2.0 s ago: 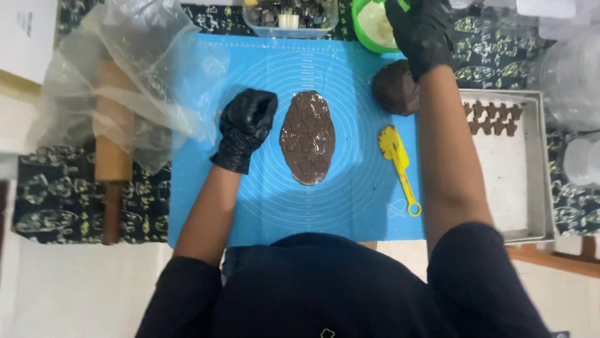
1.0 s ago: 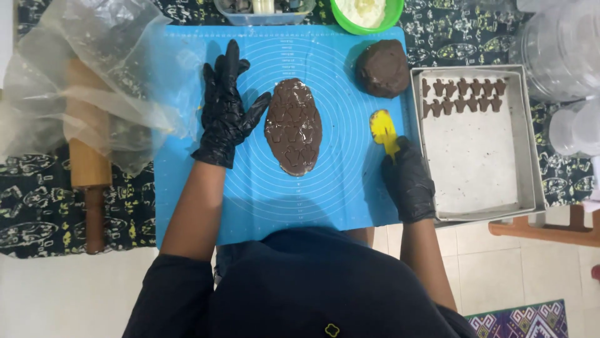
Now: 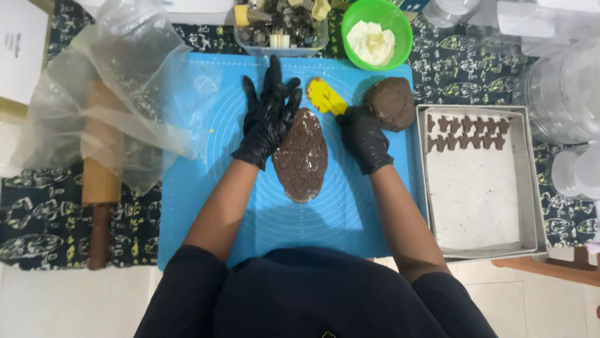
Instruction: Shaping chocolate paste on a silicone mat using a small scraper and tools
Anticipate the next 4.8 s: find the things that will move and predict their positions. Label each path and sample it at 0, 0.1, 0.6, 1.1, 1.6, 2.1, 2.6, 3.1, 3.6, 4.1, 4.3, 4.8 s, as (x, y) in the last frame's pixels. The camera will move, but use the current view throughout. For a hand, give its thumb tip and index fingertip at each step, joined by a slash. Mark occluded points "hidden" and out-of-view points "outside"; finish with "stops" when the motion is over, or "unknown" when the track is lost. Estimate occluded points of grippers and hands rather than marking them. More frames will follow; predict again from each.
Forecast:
yellow plastic spatula: (341, 109) (338, 108) (340, 110) (340, 110) (347, 117) (349, 122) (347, 123) (351, 126) (345, 125) (347, 113) (343, 115) (353, 123)
chocolate dough cutout: (310, 124) (310, 124) (310, 124) (310, 124) (310, 124) (310, 124) (312, 121) (317, 120) (309, 115) (302, 112) (302, 115) (318, 126)
left hand: (255, 83)/(264, 63) (259, 85)/(266, 63) (304, 100)/(295, 71) (303, 96)/(296, 72) (304, 97)/(298, 70) (305, 97)/(298, 72) (271, 87)/(252, 57) (271, 97)/(264, 77) (297, 113)/(285, 94) (294, 113)/(289, 98) (280, 116)/(283, 103) (293, 135)/(295, 118)
right hand: (340, 121)/(346, 114) (338, 121)/(344, 111) (350, 111)/(363, 111) (342, 117)/(348, 116) (349, 123)/(360, 124) (351, 126)/(365, 127) (347, 128)/(355, 127) (353, 131)/(357, 129) (343, 143)/(356, 131) (343, 127)/(355, 122) (340, 124)/(352, 115) (317, 131)/(323, 110)

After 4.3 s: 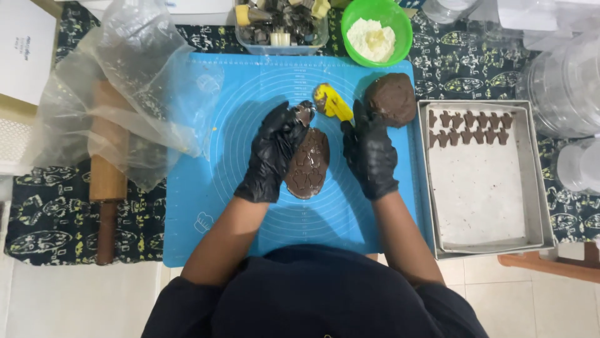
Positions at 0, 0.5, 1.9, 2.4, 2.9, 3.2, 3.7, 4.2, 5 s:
yellow plastic spatula: (345, 114) (354, 122) stops
chocolate dough cutout: (304, 115) (320, 125) (535, 135) (515, 138) stops
left hand: (283, 116)/(285, 104) (296, 134)/(298, 118) (243, 118)/(214, 102) (246, 123)/(217, 100) (248, 122)/(220, 110) (248, 121)/(222, 105) (249, 121)/(222, 101) (251, 120)/(223, 98) (250, 122)/(228, 106)
right hand: (342, 123)/(354, 114) (319, 131)/(325, 110) (534, 138)/(540, 141) (515, 141)/(522, 141) (517, 134)/(524, 142) (544, 146)/(544, 147) (501, 146)/(510, 150) (496, 137)/(508, 143) (493, 139)/(499, 141)

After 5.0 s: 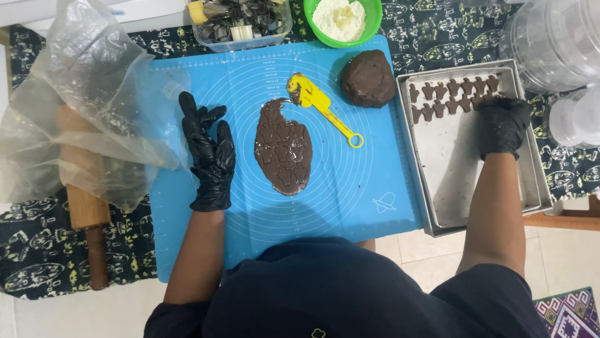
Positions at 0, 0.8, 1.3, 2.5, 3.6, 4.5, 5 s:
yellow plastic spatula: (325, 110) (325, 110) (325, 110) (325, 110) (336, 101) (385, 102) (336, 108)
left hand: (220, 124)/(191, 112) (214, 122)/(188, 101) (222, 124)/(191, 103) (226, 127)/(189, 99) (248, 133)/(206, 102) (260, 140)/(223, 103) (268, 144)/(225, 107)
right hand: (479, 103)/(485, 104) (508, 101)/(517, 103) (493, 102)/(496, 110) (385, 151)/(386, 122) (356, 120)/(346, 118) (397, 120)/(401, 119) (344, 123)/(347, 118)

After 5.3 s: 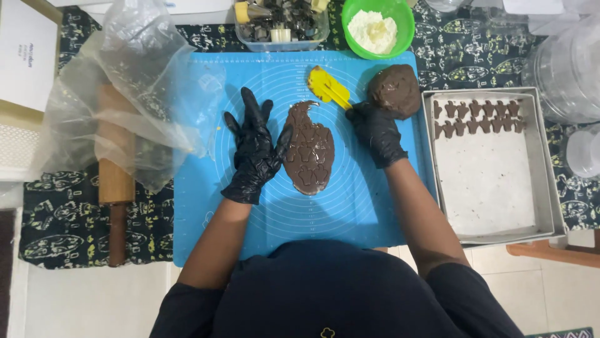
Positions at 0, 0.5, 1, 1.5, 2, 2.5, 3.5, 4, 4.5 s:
yellow plastic spatula: (344, 102) (334, 102) (341, 108) (338, 102) (338, 103) (340, 95) (346, 126) (357, 112) (360, 112)
chocolate dough cutout: (299, 119) (299, 119) (299, 119) (299, 120) (299, 116) (300, 106) (294, 119) (309, 101) (339, 135)
left hand: (296, 136)/(255, 97) (290, 118)/(250, 94) (289, 125)/(253, 94) (287, 125)/(263, 97) (283, 124)/(256, 93) (265, 114)/(264, 93) (291, 124)/(285, 106) (300, 100)/(301, 81) (316, 128)/(322, 115)
right hand: (354, 122)/(352, 104) (341, 112)/(346, 99) (354, 121)/(357, 105) (354, 101)/(353, 88) (360, 103)/(354, 94) (350, 105)/(349, 91) (359, 140)/(357, 125) (366, 129)/(372, 117) (338, 121)/(336, 122)

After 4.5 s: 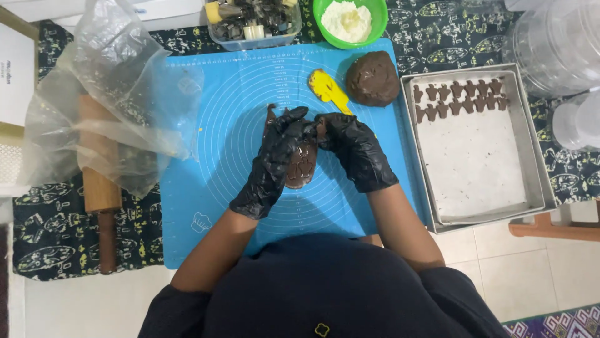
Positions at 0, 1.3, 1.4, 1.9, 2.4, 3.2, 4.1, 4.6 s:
yellow plastic spatula: (342, 105) (342, 105) (342, 105) (342, 105) (342, 105) (350, 105) (341, 107) (317, 91)
chocolate dough cutout: (322, 129) (427, 134) stops
small chocolate dough scrap: (271, 110) (275, 79) stops
left hand: (300, 124)/(305, 110) (242, 115)/(216, 95) (244, 115)/(218, 95) (257, 115)/(225, 99) (244, 121)/(216, 95) (285, 117)/(272, 78) (264, 118)/(264, 86) (268, 110)/(267, 87)
right hand: (320, 115)/(319, 117) (426, 133)/(429, 121) (425, 131)/(429, 121) (437, 132)/(439, 126) (436, 133)/(440, 122) (360, 126)/(362, 112) (343, 124)/(349, 113) (323, 105)/(325, 94)

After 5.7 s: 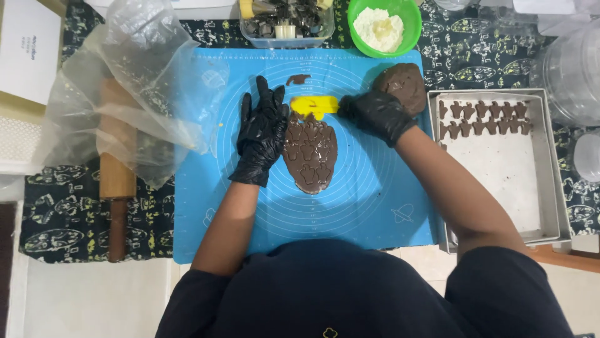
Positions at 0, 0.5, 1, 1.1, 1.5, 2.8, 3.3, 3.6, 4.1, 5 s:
yellow plastic spatula: (335, 105) (332, 103) (331, 74) (335, 73) (367, 121) (370, 143) (371, 143) (366, 139) (366, 139) (353, 128)
chocolate dough cutout: (322, 132) (322, 132) (322, 132) (322, 132) (322, 132) (322, 132) (322, 132) (322, 132) (328, 132) (310, 116)
left hand: (292, 110)/(282, 86) (287, 113)/(284, 87) (281, 109)/(278, 83) (280, 109)/(278, 84) (308, 127)/(287, 82) (300, 113)/(288, 89) (293, 121)/(288, 91) (304, 119)/(287, 90) (307, 116)/(293, 93) (291, 127)/(299, 105)
right hand: (341, 116)/(346, 104) (341, 118)/(342, 103) (340, 81)/(347, 84) (347, 69)/(347, 80) (370, 130)/(373, 124) (377, 164)/(379, 150) (376, 156)/(377, 152) (372, 146)/(370, 148) (373, 149)/(371, 151) (360, 144)/(370, 138)

